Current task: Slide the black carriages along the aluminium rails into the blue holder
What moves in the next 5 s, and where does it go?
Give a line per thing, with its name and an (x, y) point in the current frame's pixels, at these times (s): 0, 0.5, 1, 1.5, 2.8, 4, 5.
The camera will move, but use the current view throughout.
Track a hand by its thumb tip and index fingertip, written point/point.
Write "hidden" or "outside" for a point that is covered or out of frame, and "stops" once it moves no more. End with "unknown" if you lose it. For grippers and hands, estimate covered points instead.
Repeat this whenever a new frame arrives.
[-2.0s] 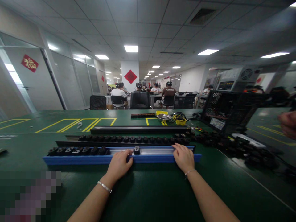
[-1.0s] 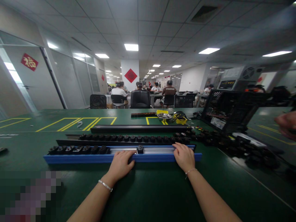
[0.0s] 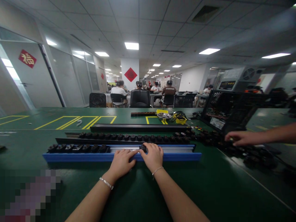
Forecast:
black carriage block: (143, 148) (145, 148) (146, 148) (151, 149) (159, 148) (169, 148) (176, 148)
right hand: (141, 150)/(143, 145) (144, 150)/(145, 145) (145, 150)/(146, 146) (149, 150)/(150, 146) (158, 150)/(158, 146) (168, 150)/(167, 146) (174, 149)/(174, 146)

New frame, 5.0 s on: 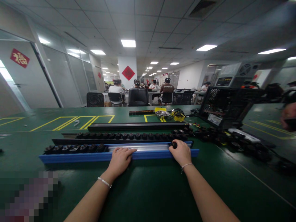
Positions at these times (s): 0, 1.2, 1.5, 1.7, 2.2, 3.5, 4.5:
black carriage block: (174, 145) (180, 144) (181, 144) (184, 144) (187, 144) (194, 144) (196, 144)
right hand: (172, 146)/(172, 143) (178, 146)/(178, 142) (180, 146)/(180, 142) (181, 146)/(182, 142) (185, 145)/(186, 142) (190, 144)/(192, 141) (193, 145)/(195, 141)

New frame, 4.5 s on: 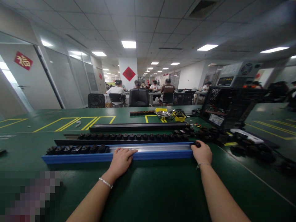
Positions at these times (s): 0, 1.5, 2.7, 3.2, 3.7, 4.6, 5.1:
black carriage block: (197, 144) hidden (209, 149) stops
black carriage block: (105, 149) (105, 149) (106, 148) (108, 148) (109, 148) (111, 148) (113, 147)
left hand: (131, 156)/(137, 150) (128, 151)/(131, 149) (106, 148)/(103, 147) (109, 148)/(103, 149) (110, 149)/(103, 149) (113, 148)/(106, 150) (116, 148)/(109, 150)
right hand: (194, 145)/(196, 142) (193, 142)/(190, 139) (173, 147)/(170, 150) stops

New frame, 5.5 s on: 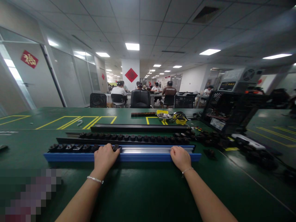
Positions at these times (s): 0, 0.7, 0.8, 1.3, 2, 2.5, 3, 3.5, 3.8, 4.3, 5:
black carriage block: (116, 148) (118, 148) (118, 148) (120, 148) (121, 148) (122, 148) (123, 148) (125, 149) (126, 148) (129, 148) (131, 149)
left hand: (118, 149)/(112, 151) (122, 149)/(115, 151) (122, 149)/(116, 151) (123, 149)/(118, 151) (123, 149)/(119, 151) (124, 149)/(119, 151) (124, 150)/(120, 151) (126, 150)/(122, 150) (127, 151)/(123, 150) (128, 151)/(126, 151) (128, 152)/(128, 151)

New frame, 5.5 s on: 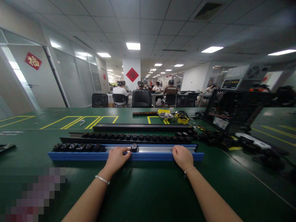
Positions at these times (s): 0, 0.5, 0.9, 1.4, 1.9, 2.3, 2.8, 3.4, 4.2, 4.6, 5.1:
black carriage block: (134, 148) (135, 148) (136, 148) (137, 148) (139, 148) (140, 148) (140, 148) (142, 148) (147, 148) (150, 147) (153, 148)
right hand: (175, 149)/(174, 153) (175, 149)/(174, 153) (175, 149)/(174, 153) (175, 149)/(173, 153) (157, 150)/(155, 146) (139, 149)/(141, 145) (139, 149)/(140, 145) (141, 149)/(141, 146) (145, 149)/(146, 145) (148, 149)/(149, 145) (151, 149)/(151, 145)

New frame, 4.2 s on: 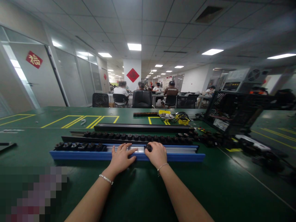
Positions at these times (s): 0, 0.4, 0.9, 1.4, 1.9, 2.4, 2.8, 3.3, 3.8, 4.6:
black carriage block: (148, 148) (151, 148) (154, 148) (156, 148) (157, 148) (159, 148) (161, 147) (164, 148) stops
right hand: (147, 149)/(148, 145) (150, 150)/(150, 146) (152, 149)/(153, 145) (154, 149)/(154, 146) (155, 150)/(155, 147) (158, 149)/(158, 147) (160, 149)/(160, 147) (162, 150)/(162, 147) stops

